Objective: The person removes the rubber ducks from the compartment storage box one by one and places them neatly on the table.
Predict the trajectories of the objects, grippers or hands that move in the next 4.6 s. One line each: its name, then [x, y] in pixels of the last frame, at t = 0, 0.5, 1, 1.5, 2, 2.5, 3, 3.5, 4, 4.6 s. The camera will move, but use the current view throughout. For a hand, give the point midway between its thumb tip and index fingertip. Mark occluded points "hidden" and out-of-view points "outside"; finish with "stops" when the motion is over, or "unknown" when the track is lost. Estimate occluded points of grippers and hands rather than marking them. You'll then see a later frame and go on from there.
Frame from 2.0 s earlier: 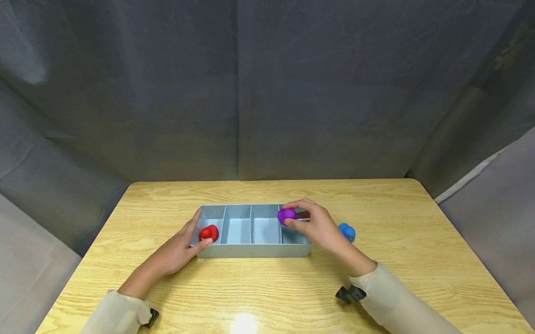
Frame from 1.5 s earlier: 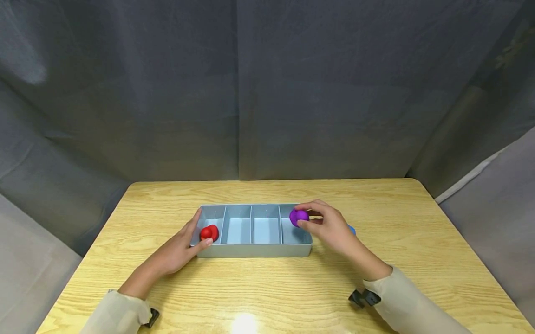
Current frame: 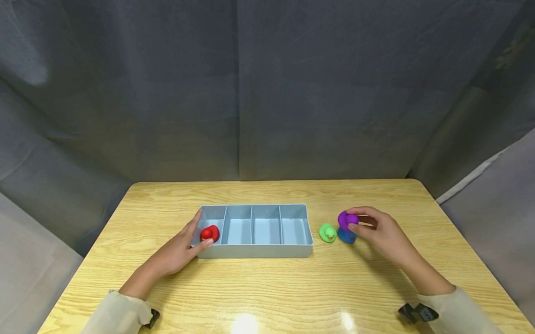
purple rubber duck: [348, 220] [361, 222] [367, 227] [365, 232] stops
right hand: [352, 217] [365, 219] [371, 224] [369, 228] [370, 230] [370, 226] [360, 215] [334, 212] [302, 216] [262, 222]

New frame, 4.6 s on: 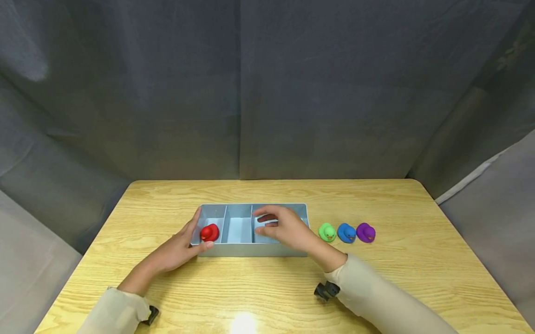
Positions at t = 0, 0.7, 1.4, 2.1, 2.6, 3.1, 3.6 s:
right hand: [262, 221] [222, 223] [214, 227] [217, 232] [217, 227] [217, 222] [219, 219]

